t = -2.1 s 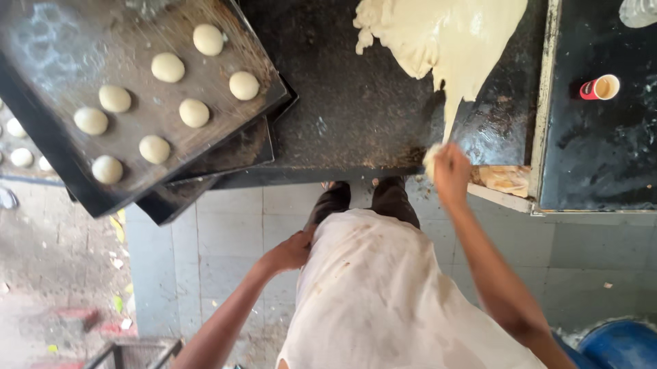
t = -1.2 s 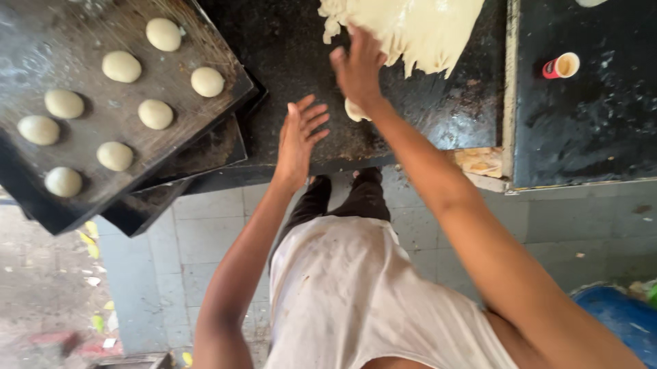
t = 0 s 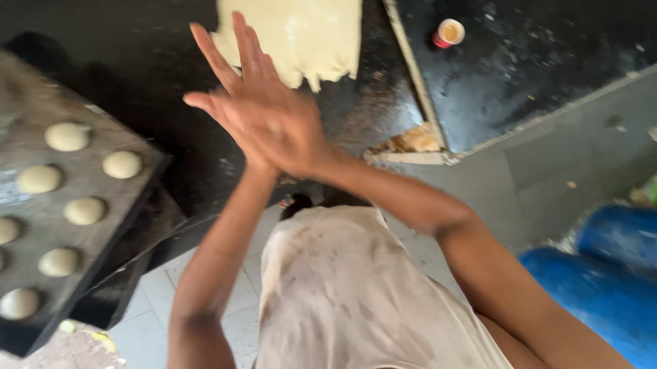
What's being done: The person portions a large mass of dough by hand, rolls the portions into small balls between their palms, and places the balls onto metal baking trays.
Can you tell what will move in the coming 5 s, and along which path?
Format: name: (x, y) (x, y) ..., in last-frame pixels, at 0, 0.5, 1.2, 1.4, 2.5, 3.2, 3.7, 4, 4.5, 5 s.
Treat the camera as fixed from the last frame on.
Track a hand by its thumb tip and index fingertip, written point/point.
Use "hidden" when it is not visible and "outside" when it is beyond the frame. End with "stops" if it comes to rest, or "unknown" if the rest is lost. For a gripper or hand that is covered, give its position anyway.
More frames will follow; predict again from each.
small red paper cup: (449, 34) (449, 34) (449, 34) (470, 25) hidden outside (473, 52) (452, 47) stops
small dough ball: (275, 127) (310, 120) (310, 120) (310, 120) (310, 120) (310, 120) (310, 120) (310, 120) (288, 123) (301, 147)
left hand: (163, 96)/(189, 26) (188, 100)/(164, 76) (278, 129)/(251, 109) (284, 129)/(255, 108) (288, 141)/(258, 122) (287, 142)/(257, 122) (284, 136)/(256, 115) (284, 139)/(257, 115) (281, 127)/(262, 86) (250, 102)/(248, 72)
right hand: (248, 124)/(238, 108) (299, 102)/(293, 75) (448, 43)/(515, 14) (453, 32)/outside unknown

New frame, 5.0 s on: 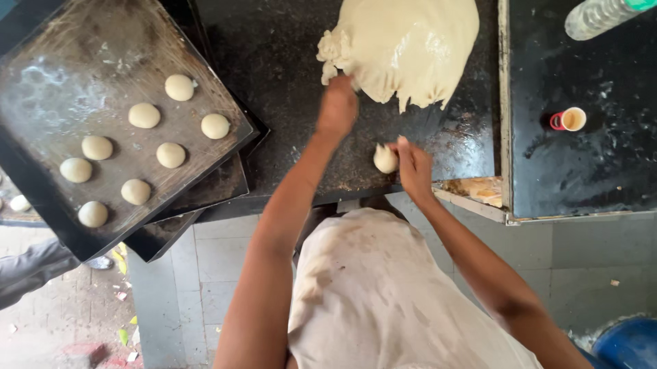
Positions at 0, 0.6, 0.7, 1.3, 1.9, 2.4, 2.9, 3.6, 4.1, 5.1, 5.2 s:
small dough ball: (385, 158) (365, 138) (340, 161) (237, 156) (80, 148) (141, 56) stops
small dough ball: (76, 170) (76, 170) (76, 170) (76, 170) (76, 170) (76, 170) (91, 184) (58, 186) stops
small dough ball: hidden hidden hidden hidden hidden hidden hidden (381, 120) (349, 134) (345, 137) (345, 138)
left hand: (353, 102)/(364, 75) (300, 129)/(315, 118) (284, 143)/(313, 122) (83, 214)/(75, 144) outside (76, 193)/(42, 155) (100, 191)/(85, 172) (353, 112)/(376, 81) (285, 95)/(335, 63) (326, 137)/(339, 103) (328, 134)/(346, 101)
right hand: (385, 144)/(387, 144) (362, 139)/(364, 125) (338, 159)/(338, 148) (148, 225)/(145, 223) outside (93, 38)/(102, 14) (338, 109)/(344, 98) (375, 134)/(377, 129) (313, 165)/(315, 153) (336, 138)/(336, 131) (343, 152)/(351, 148)

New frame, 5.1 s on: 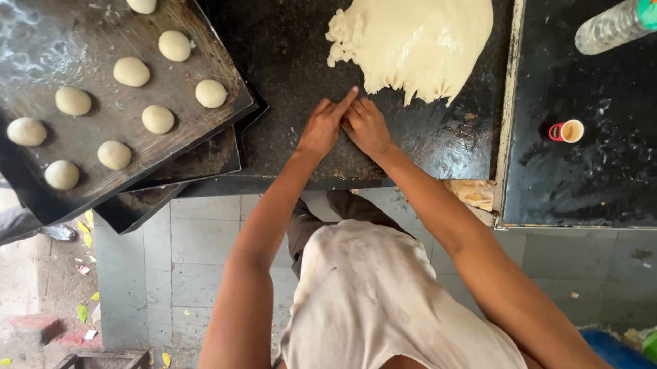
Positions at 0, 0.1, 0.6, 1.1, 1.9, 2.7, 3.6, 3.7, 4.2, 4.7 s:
small dough ball: (349, 124) (348, 124) (371, 130) (371, 130) (371, 130) (371, 130) (162, 98) (112, 91) (12, 99) (80, 59)
left hand: (333, 120)/(352, 85) (335, 118)/(358, 86) (341, 80)/(344, 59) (319, 157)/(316, 138) (354, 135)/(364, 103) (345, 83)/(338, 56) (55, 114)/(49, 53) (15, 114)/(11, 57) outside outside
right hand: (343, 123)/(344, 114) (348, 137)/(357, 134) (366, 96)/(369, 85) (318, 134)/(328, 130) (357, 141)/(361, 133) (375, 85)/(378, 75) (95, 152)/(77, 135) (63, 144)/(46, 125) outside (52, 14)/outside

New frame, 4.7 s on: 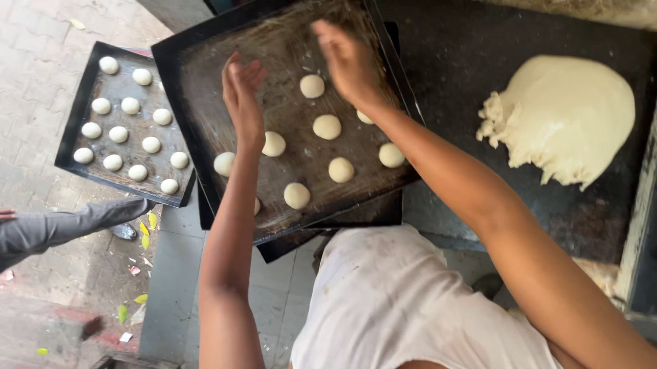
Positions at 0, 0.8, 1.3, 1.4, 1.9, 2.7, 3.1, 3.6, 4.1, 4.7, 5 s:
small dough ball: (312, 86) (597, 206) (594, 243) (586, 210) (387, 200) (326, 102) (311, 95) stops
left hand: (226, 67)/(229, 49) (591, 202)/(589, 195) (530, 159)/(599, 114) (507, 150)/(561, 100) (283, 169)/(313, 90) (332, 111)/(332, 96) (445, 133)/(440, 96) (499, 223)/(502, 188) (493, 223)/(493, 198) stops
right hand: (314, 52)/(305, 38) (581, 205)/(598, 201) (602, 210)/(618, 185) (574, 190)/(610, 168) (361, 197)/(363, 191) (580, 211)/(585, 204) outside outside outside outside outside

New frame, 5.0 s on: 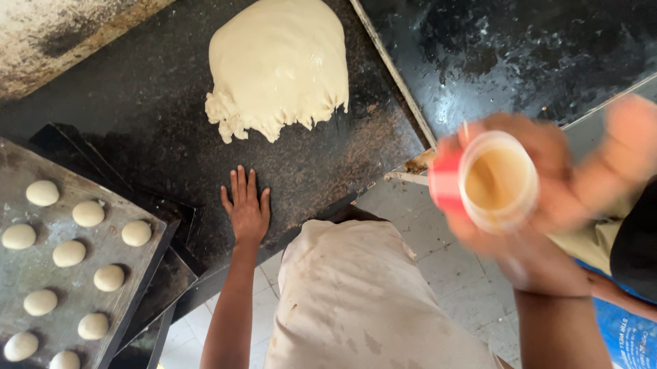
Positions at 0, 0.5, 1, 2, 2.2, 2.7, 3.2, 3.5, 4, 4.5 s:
small red paper cup: (488, 181) (463, 66) (434, 79) stops
small dough ball: hidden hidden hidden (243, 180) (234, 185) (218, 195) (235, 179) (231, 180) (222, 181) hidden
left hand: (266, 190)/(251, 171) (260, 192)/(251, 174) (229, 142)/(225, 104) (157, 127)/(213, 84) (101, 162)/(134, 100) (49, 233)/(45, 187) (85, 252)/(101, 209) (121, 241)/(150, 210) (191, 205)/(204, 194) (235, 183)/(226, 150)
right hand: (437, 176)/(555, 135) (446, 75)/(489, 41) (241, 136)/(233, 114) (188, 163)/(205, 120) (181, 181)/(165, 155) (201, 208)/(192, 190) (202, 153)/(212, 144) (218, 191)/(216, 183) (220, 195)/(209, 177) (249, 186)/(252, 181)

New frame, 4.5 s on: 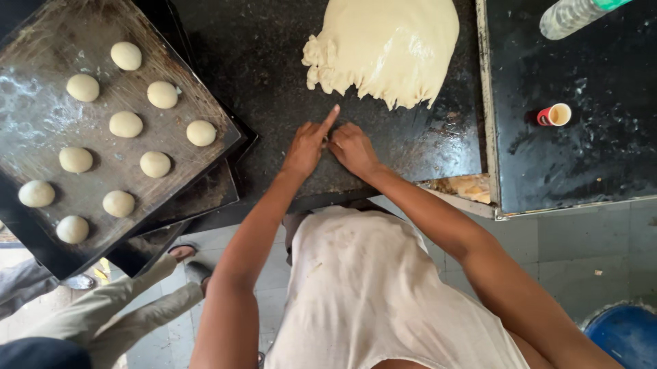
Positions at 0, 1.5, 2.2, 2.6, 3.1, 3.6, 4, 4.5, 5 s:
small red paper cup: (554, 115) (554, 115) (554, 115) (554, 115) (554, 115) (554, 115) (554, 115) (534, 134) (636, 278)
small dough ball: hidden (38, 241) outside outside (38, 166) stops
ragged dough piece: hidden hidden hidden hidden hidden (405, 157) (486, 180) stops
left hand: (314, 137)/(329, 102) outside outside (22, 147)/(5, 131) (308, 117)/(321, 81) (310, 125)/(316, 95) (319, 161)/(314, 132) (361, 176)/(362, 145) (363, 175)/(363, 146)
right hand: (329, 146)/(334, 142) (18, 271)/(7, 260) outside (293, 111)/(295, 104) (328, 111)/(330, 97) (358, 180)/(375, 155) (496, 149)/(518, 149) (523, 137)/(583, 136) (625, 288)/outside

